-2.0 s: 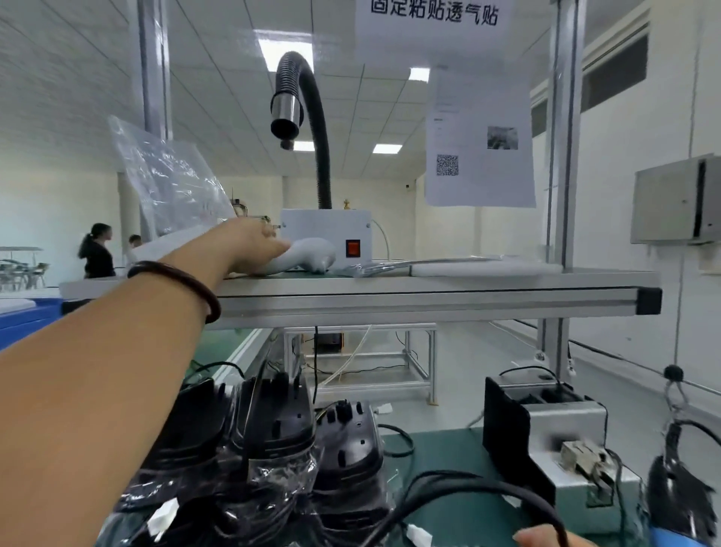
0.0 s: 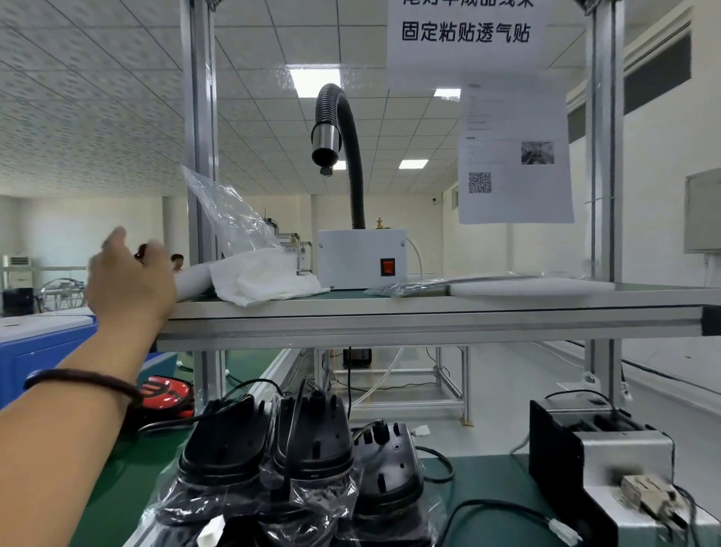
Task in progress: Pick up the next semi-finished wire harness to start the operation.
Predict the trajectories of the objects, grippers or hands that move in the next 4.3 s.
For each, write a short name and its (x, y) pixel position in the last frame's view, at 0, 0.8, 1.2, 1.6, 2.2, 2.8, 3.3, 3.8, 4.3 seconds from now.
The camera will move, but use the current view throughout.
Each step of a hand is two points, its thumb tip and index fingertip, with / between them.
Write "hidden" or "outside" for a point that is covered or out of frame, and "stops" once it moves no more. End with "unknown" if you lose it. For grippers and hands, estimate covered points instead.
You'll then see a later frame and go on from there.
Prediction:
black cable harness with white connector: hidden (412, 454) (366, 420) (420, 490) (482, 443) (502, 464) (421, 490) (459, 410) (370, 436)

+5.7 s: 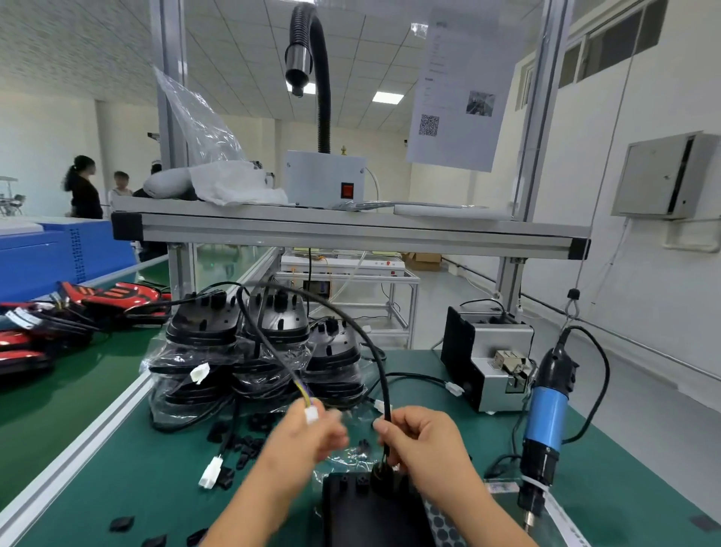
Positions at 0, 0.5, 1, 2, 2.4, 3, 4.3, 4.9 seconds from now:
black cable harness with white connector: (304, 293) (286, 284) (312, 271) (370, 245) (353, 309) (322, 296) (249, 362) (222, 437)
left hand: (345, 412)/(329, 420) (97, 380)/(106, 394) (200, 371)/(212, 371) (287, 369)/(292, 410) (127, 353)/(133, 393) (101, 346)/(120, 387) (318, 474)/(283, 457) unknown
right hand: (375, 421)/(382, 447) (385, 413)/(374, 431) (389, 410)/(375, 425) (409, 257)/(396, 259) (386, 283)/(381, 311) (401, 300)/(390, 292) (343, 430)/(346, 429) (316, 439)/(313, 426)

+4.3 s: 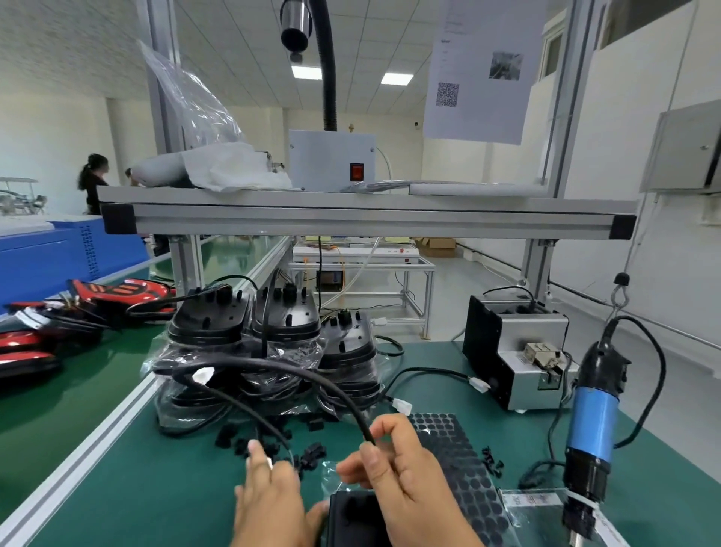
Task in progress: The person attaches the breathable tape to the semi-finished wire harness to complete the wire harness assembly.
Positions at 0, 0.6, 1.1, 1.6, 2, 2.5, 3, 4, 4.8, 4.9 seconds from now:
black cable harness with white connector: (254, 364) (223, 451) (244, 490) outside (240, 540) outside (219, 543) (233, 540) outside outside
small black cable clip: (381, 453) (381, 453) (381, 453) (381, 453) (381, 453) (374, 451) (369, 449) (360, 433) (376, 464) (373, 476)
right hand: (359, 442)/(362, 441) (329, 451)/(325, 437) (388, 498)/(394, 421) (395, 523)/(380, 476) (378, 427)/(374, 431) (365, 430)/(365, 430) (375, 442)/(371, 431) (359, 447)/(352, 437) (378, 447)/(380, 445) (371, 453)/(374, 456)

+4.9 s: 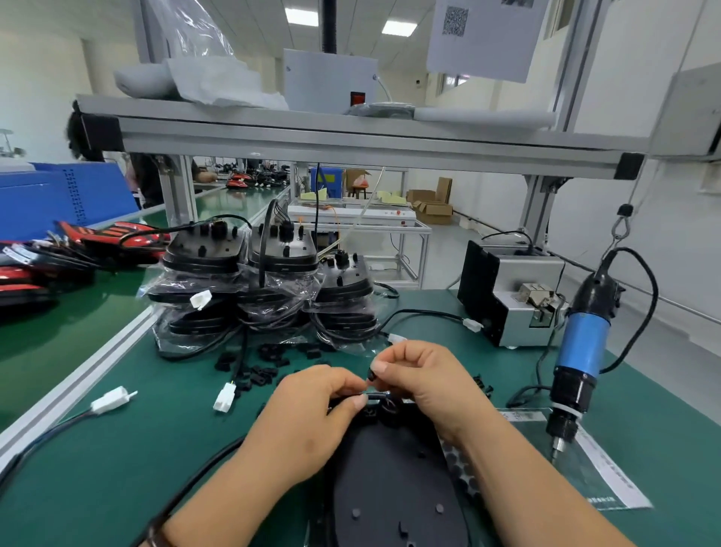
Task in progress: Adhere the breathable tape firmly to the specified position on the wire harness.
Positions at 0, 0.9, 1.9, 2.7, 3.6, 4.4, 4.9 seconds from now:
black cable harness with white connector: (203, 474) (202, 477) (202, 476) (80, 411) (61, 411) (46, 427) (41, 430)
small black cable clip: (372, 376) (370, 390) (368, 399) (368, 399) (363, 402) hidden hidden
left hand: (367, 395)/(374, 386) (363, 398)/(369, 400) (359, 396)/(364, 394) (367, 400)/(377, 386) (362, 397)/(369, 395) (363, 387)/(369, 384) (356, 390)/(370, 390)
right hand: (369, 367)/(371, 369) (366, 382)/(367, 383) (364, 381)/(363, 392) (365, 398)/(368, 399) (487, 365)/(482, 367) (351, 389)/(366, 397) (357, 383)/(348, 389)

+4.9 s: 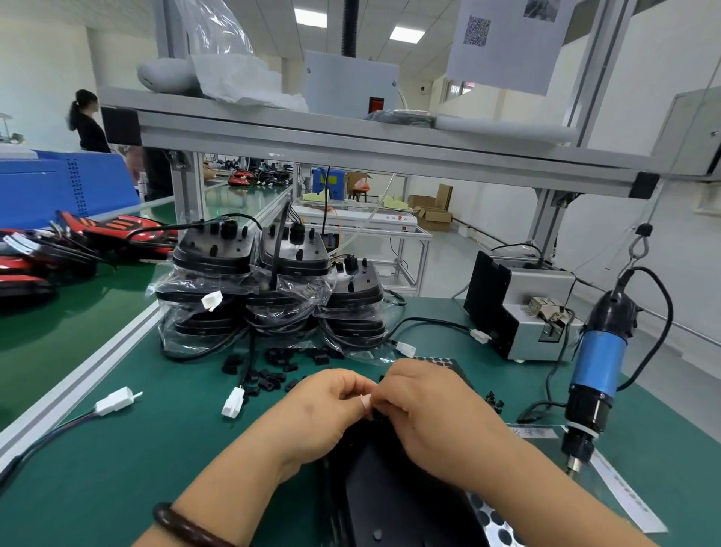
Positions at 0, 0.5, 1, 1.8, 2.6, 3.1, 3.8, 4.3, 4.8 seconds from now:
black cable harness with white connector: (51, 432) (51, 435) (55, 435) (51, 439) (226, 474) (236, 473) (234, 481) (61, 424) (219, 515)
blue and black electric screwdriver: (598, 362) (598, 362) (598, 362) (598, 362) (598, 362) (598, 362) (598, 362) (614, 352) (506, 289)
small black cable clip: hidden hidden (367, 415) (366, 419) (379, 411) (380, 413) (382, 416) stops
left hand: (371, 400)/(385, 401) (371, 398)/(386, 402) (359, 421)/(378, 393) (366, 429)/(377, 397) (397, 417)/(384, 393) (395, 424)/(385, 409) (392, 426)/(392, 422) (387, 423)/(383, 404) (392, 420)/(387, 398)
right hand: (375, 394)/(364, 399) (378, 417)/(364, 410) (375, 411)/(369, 408) (378, 414)/(388, 431) (395, 397)/(377, 381) (369, 403)/(373, 414) (717, 329)/(714, 334) (632, 341)/(592, 335) (469, 265)/(476, 238)

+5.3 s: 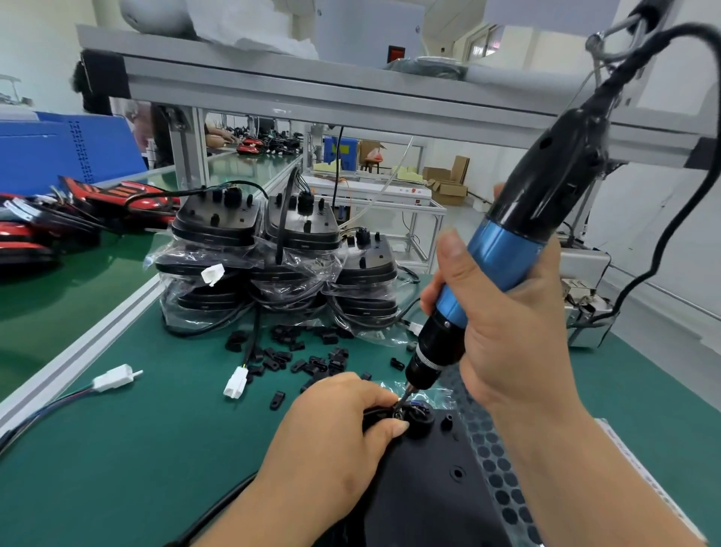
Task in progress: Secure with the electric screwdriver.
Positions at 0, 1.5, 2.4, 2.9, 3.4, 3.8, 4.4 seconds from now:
blue and black electric screwdriver: (490, 271) (470, 267) (452, 267) (452, 264) (454, 262) (452, 264) (441, 268)
right hand: (438, 238)/(482, 205) (412, 237)/(452, 202) (395, 246)/(427, 201) (397, 244)/(424, 195) (395, 251)/(421, 199) (399, 248)/(425, 197) (382, 256)/(403, 197)

